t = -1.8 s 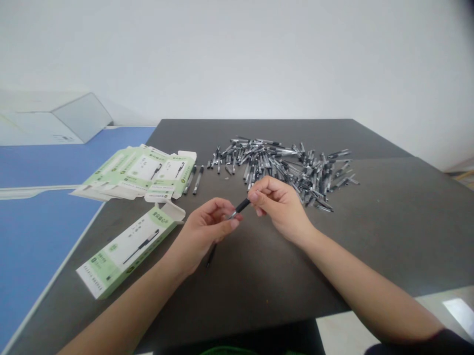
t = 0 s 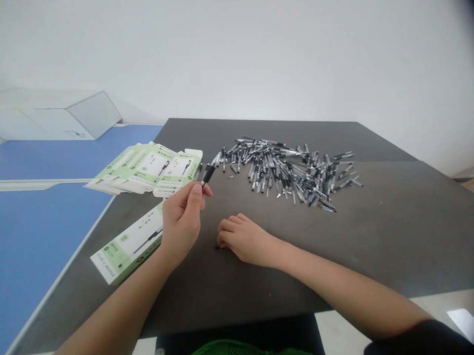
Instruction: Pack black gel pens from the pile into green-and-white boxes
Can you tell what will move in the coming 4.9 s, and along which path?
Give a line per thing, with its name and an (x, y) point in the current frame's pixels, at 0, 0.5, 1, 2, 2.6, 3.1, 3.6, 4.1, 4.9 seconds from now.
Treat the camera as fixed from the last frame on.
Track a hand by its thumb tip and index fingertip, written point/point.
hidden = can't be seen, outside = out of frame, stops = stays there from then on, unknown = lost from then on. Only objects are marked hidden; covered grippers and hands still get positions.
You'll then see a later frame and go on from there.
clear gel pen with black grip: (202, 185) (195, 181) (200, 183) (228, 200) (230, 203) (234, 207) (263, 188) (213, 204) hidden
open green-and-white pen box: (135, 244) (135, 244) (135, 244) (135, 244) (135, 244) (135, 244) (143, 237) (168, 240) (144, 230)
pen cap with black clip: (220, 247) (245, 203) stops
pen cap with black clip: hidden (233, 168) (233, 168) (252, 170) (252, 175) hidden (285, 172) hidden hidden
left hand: (198, 185)/(210, 202) (197, 182)/(205, 190) (205, 186)/(210, 194) (230, 203)/(234, 214) (233, 207)/(236, 215) (234, 210)/(242, 217) (161, 239)/(141, 223) (178, 251)/(159, 219) (153, 233)/(136, 216)
right hand: (222, 244)/(220, 248) (247, 203)/(244, 206) (237, 165)/(235, 167) (251, 165)/(252, 164) (245, 180)/(247, 178) (252, 191)/(256, 189) (288, 173)/(289, 171) (242, 187)/(242, 177) (309, 181)/(293, 180)

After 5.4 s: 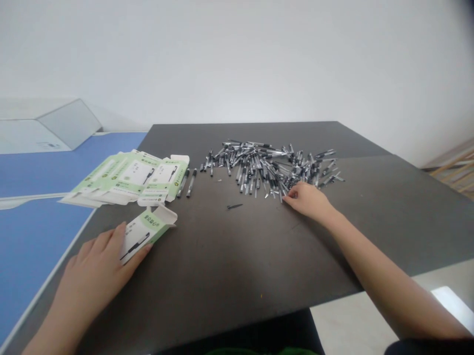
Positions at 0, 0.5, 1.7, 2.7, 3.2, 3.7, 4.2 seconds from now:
open green-and-white pen box: (129, 243) (123, 252) stops
clear gel pen with black grip: (284, 190) (296, 205) (241, 254) (240, 254) (240, 256) (243, 260) (228, 249)
thin black ink refill: hidden (279, 196) (284, 199) (275, 193) (277, 194) (280, 201) (229, 222)
left hand: (143, 242)/(124, 226) (213, 253)/(218, 237) (247, 253)/(253, 251) (247, 255)/(253, 251) (247, 257)/(255, 253) (249, 260)/(257, 256) (234, 246)/(241, 249)
right hand: (287, 196)/(290, 200) (304, 215)/(308, 224) (283, 197)/(285, 204) (263, 212)/(261, 221) (264, 210)/(263, 221) (267, 216)/(265, 225) (270, 192)/(258, 191)

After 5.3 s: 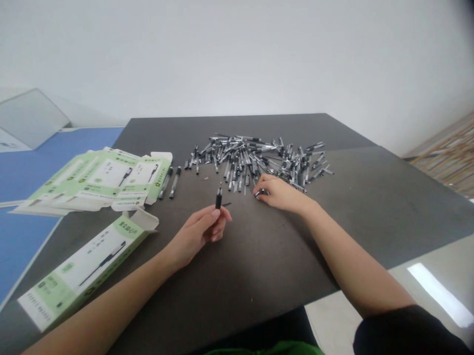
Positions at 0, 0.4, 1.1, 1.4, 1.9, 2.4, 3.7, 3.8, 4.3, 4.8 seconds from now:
clear gel pen with black grip: (217, 210) (215, 215) (228, 227) (230, 228) (229, 228) (223, 230) (224, 234) (225, 229) (219, 219) (215, 219)
small silver pen tip cone: (258, 194) (254, 196) (245, 197) (246, 196) (236, 210) (233, 212) (234, 210) (235, 209) (228, 201) (222, 202)
left hand: (223, 209)/(230, 220) (221, 213)/(228, 228) (235, 227)/(239, 241) (236, 226)/(239, 242) (235, 227)/(239, 240) (228, 222)/(233, 230) (228, 222)/(241, 238) (230, 225)/(238, 235) (226, 219)/(227, 225) (222, 214)/(221, 230)
right hand: (259, 195)/(253, 196) (259, 197)/(253, 202) (243, 192)/(244, 193) (245, 191)/(246, 195) (234, 205)/(238, 209) (232, 208)/(234, 210) (232, 209)/(233, 213) (232, 209)/(234, 212) (234, 204)/(232, 200) (318, 172)/(306, 170)

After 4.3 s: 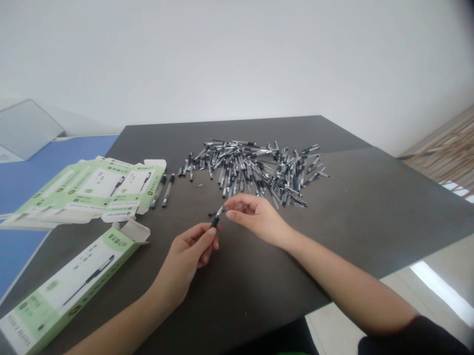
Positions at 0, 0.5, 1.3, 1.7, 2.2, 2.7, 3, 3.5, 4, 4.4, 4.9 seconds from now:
open green-and-white pen box: (74, 287) (74, 287) (74, 287) (74, 287) (74, 287) (74, 287) (74, 287) (89, 283) (119, 308) (120, 318) (123, 338)
clear gel pen with black grip: (212, 229) (207, 229) (213, 236) (222, 243) (221, 240) (220, 244) (225, 238) (207, 225) (140, 314) hidden hidden
small silver pen tip cone: (221, 210) (214, 211) (221, 218) (233, 228) (232, 225) hidden hidden hidden hidden hidden hidden
pen cap with black clip: hidden hidden (297, 204) (247, 205) (237, 217) (232, 230) (251, 220) (252, 198) hidden hidden hidden
left hand: (219, 229)/(220, 234) (214, 224)/(214, 241) (219, 230)/(220, 247) (229, 239)/(228, 256) (227, 237)/(229, 253) (226, 241)/(221, 260) (192, 236)/(191, 217) (115, 287)/(76, 260) (142, 305)/(92, 276) (158, 309)/(87, 292) unknown
right hand: (226, 213)/(225, 209) (314, 176)/(302, 174) (297, 205)/(296, 207) (245, 204)/(247, 200) (230, 219)/(235, 218) (225, 232)/(228, 241) (245, 223)/(244, 225) (243, 207)/(241, 199) unknown

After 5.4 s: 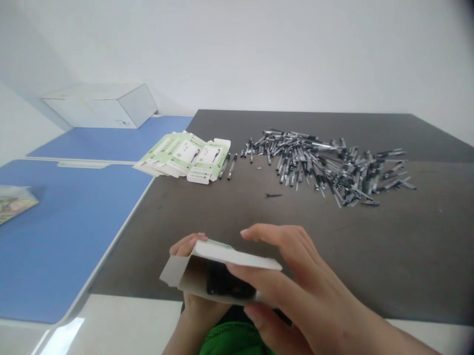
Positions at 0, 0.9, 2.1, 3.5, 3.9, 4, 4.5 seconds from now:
open green-and-white pen box: (217, 269) (219, 274) (219, 272) (219, 272) (221, 271) (222, 271) (180, 220)
left hand: (235, 260)/(206, 239) (241, 256)/(207, 247) (213, 254)/(201, 241) (242, 257)/(200, 240) unknown
right hand: (259, 292)/(232, 271) (261, 297)/(223, 291) (264, 303)/(235, 290) (279, 319)/(257, 301) (277, 325)/(252, 293) (275, 319)/(253, 291) (327, 206)/(313, 198)

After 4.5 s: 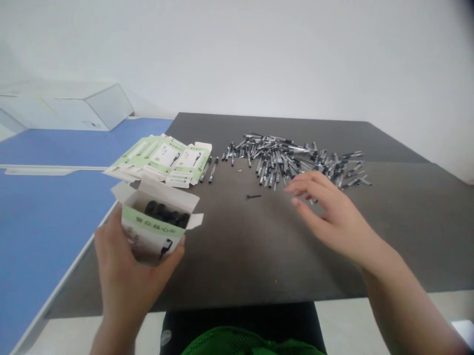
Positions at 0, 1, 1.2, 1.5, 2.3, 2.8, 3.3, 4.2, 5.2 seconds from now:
open green-and-white pen box: (153, 226) (159, 217) (157, 221) stops
clear pen barrel with black grip: hidden hidden (276, 179) (284, 187) (240, 198) (238, 203) (240, 205) stops
left hand: (183, 245)/(131, 204) (175, 222)/(169, 209) (186, 221)/(186, 208) (236, 224)/(240, 214) (251, 199)/(250, 207) (248, 202)/(248, 210) (249, 205)/(249, 216) stops
right hand: (296, 204)/(284, 198) (273, 190)/(273, 192) (271, 190)/(279, 194) (283, 198)/(289, 207) (278, 175)/(276, 174) (278, 176)/(276, 177) (272, 171)/(270, 173) (279, 169)/(272, 167) (277, 168)/(278, 173)

